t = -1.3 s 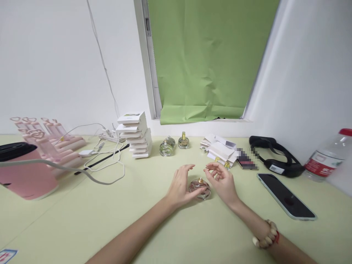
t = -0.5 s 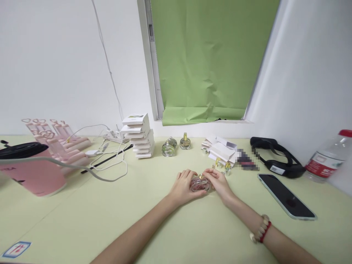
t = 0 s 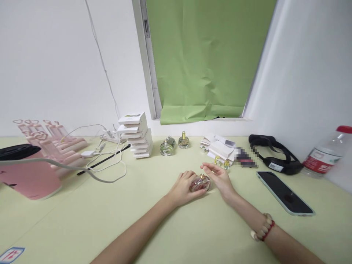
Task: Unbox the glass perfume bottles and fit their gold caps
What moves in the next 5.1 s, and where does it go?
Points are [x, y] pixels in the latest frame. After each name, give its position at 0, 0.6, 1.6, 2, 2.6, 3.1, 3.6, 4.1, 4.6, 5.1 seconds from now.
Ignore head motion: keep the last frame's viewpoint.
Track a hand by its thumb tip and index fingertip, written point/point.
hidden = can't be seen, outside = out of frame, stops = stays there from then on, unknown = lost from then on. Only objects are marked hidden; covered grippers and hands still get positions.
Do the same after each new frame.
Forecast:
small gold spray nozzle: [202, 166] hidden [202, 174] stops
left hand: [205, 192]/[200, 185] [204, 188]/[202, 181] [204, 189]/[203, 180] [203, 189]/[203, 179] [203, 189]/[202, 182] [204, 190]/[204, 176] stops
right hand: [204, 168]/[202, 165] [200, 175]/[200, 174] [203, 171]/[201, 170] [203, 171]/[200, 168] [203, 169]/[200, 166] [204, 169]/[200, 166] [202, 170]/[199, 166] stops

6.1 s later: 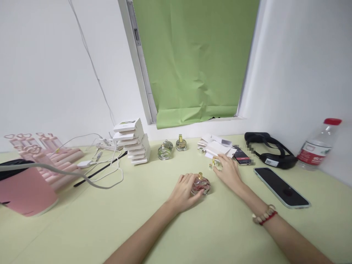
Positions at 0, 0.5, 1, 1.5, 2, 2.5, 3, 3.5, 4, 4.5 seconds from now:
gold perfume cap: [222, 164] [222, 164] [221, 165] [211, 161] [205, 164] [208, 161] [208, 161] [208, 165] [206, 166] [204, 168]
left hand: [202, 191]/[201, 180] [198, 186]/[201, 171] [198, 186]/[202, 171] [196, 189]/[203, 177] [199, 192]/[208, 176] [200, 193]/[208, 177] [199, 191]/[207, 179] [198, 191]/[207, 179] [199, 193]/[207, 179] [200, 183]/[201, 172]
right hand: [216, 165]/[213, 158] [219, 167]/[218, 160] [223, 165]/[217, 163] [212, 161]/[209, 159] [208, 162]/[206, 159] [210, 159]/[209, 156] [211, 157]/[210, 156] [210, 159]/[206, 158] [209, 161]/[204, 161] [208, 162]/[203, 161]

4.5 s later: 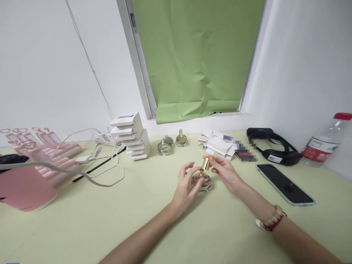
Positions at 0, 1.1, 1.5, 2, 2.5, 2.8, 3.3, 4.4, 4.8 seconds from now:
round pink glass perfume bottle: [202, 182] [203, 183] [203, 183] [203, 184] [201, 182] [201, 181] [197, 180] [191, 172] [191, 169]
gold perfume cap: [206, 164] [203, 167] [204, 165] [202, 170] [203, 175] [202, 175] [200, 173] [191, 162] [191, 160]
left hand: [200, 180]/[202, 169] [200, 176]/[203, 174] [202, 175]/[202, 172] [203, 178]/[200, 169] [210, 186]/[206, 179] [209, 184]/[206, 177] [208, 184]/[198, 174] [191, 175]/[185, 174] [190, 173]/[185, 172]
right hand: [209, 158]/[204, 157] [206, 162]/[202, 161] [208, 160]/[203, 158] [204, 166]/[201, 165] [202, 171]/[201, 173] [203, 168]/[201, 173] [204, 173]/[198, 171] [203, 170]/[203, 170] [204, 171]/[202, 171]

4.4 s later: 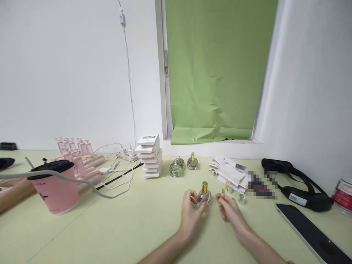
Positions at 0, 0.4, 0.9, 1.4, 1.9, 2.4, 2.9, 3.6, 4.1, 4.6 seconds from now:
round pink glass perfume bottle: [203, 197] [204, 194] [197, 187] [196, 186] [194, 176] [194, 167] stops
gold perfume cap: [205, 187] [205, 184] [197, 178] [197, 177] [194, 168] [194, 159] stops
left hand: [204, 202]/[198, 199] [203, 199]/[198, 197] [192, 192]/[193, 191] [206, 210]/[208, 201] [200, 190]/[201, 183] [197, 177]/[197, 173] [197, 178]/[199, 173] [199, 176]/[197, 164] [193, 171]/[192, 162] [181, 168]/[169, 164]
right hand: [217, 198]/[216, 197] [217, 199]/[216, 198] [218, 198]/[217, 197] [217, 200]/[215, 199] [214, 204]/[211, 203] [214, 204]/[211, 203] [214, 204]/[212, 204] [213, 205]/[211, 204] [214, 202]/[212, 202] [220, 194]/[218, 193]

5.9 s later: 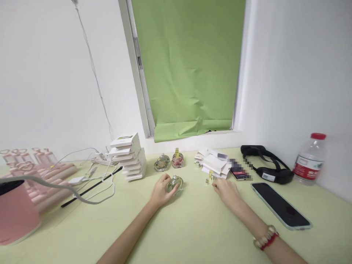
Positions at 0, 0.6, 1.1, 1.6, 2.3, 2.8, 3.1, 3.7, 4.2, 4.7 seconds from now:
round green glass perfume bottle: [175, 185] [198, 211] [200, 213] stops
small silver spray nozzle: hidden [199, 189] [197, 199] stops
silver perfume cap: [223, 185] [223, 185] [223, 185] [223, 185] [223, 185] [223, 185] [223, 185] hidden hidden [204, 181]
left hand: [176, 185]/[174, 185] [199, 211]/[198, 207] [199, 214]/[198, 207] [199, 214]/[197, 210] [199, 213]/[198, 207] [199, 214]/[198, 207] [198, 214]/[197, 208] [197, 214]/[199, 202] [194, 214]/[205, 201] [195, 217]/[206, 204]
right hand: [218, 187]/[217, 192] [199, 182]/[195, 186] [196, 198]/[193, 198] [195, 205]/[196, 201] [196, 197]/[192, 188] [196, 194]/[192, 189] [196, 194]/[193, 189] [216, 189]/[216, 175] [218, 188]/[209, 185] [207, 172]/[207, 176]

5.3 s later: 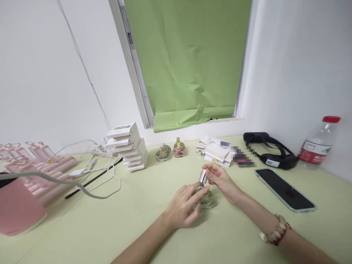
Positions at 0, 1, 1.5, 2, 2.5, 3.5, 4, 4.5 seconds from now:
round green glass perfume bottle: [204, 199] [203, 199] [204, 201] [204, 200] [202, 194] [183, 167] [180, 155] [178, 154]
silver perfume cap: [203, 176] [202, 187] [203, 188] [204, 190] [201, 186] [183, 158] [179, 149] [177, 148]
left hand: [198, 204]/[209, 189] [201, 199]/[200, 189] [202, 199]/[200, 195] [204, 199]/[203, 193] [200, 196]/[199, 191] [181, 176]/[181, 169] [182, 166]/[178, 160] [177, 166]/[174, 157]
right hand: [205, 170]/[202, 170] [200, 180]/[200, 186] [204, 176]/[202, 187] [203, 179]/[204, 189] [197, 192]/[198, 184] [186, 177]/[184, 174] [184, 166]/[181, 162] [184, 165]/[183, 163]

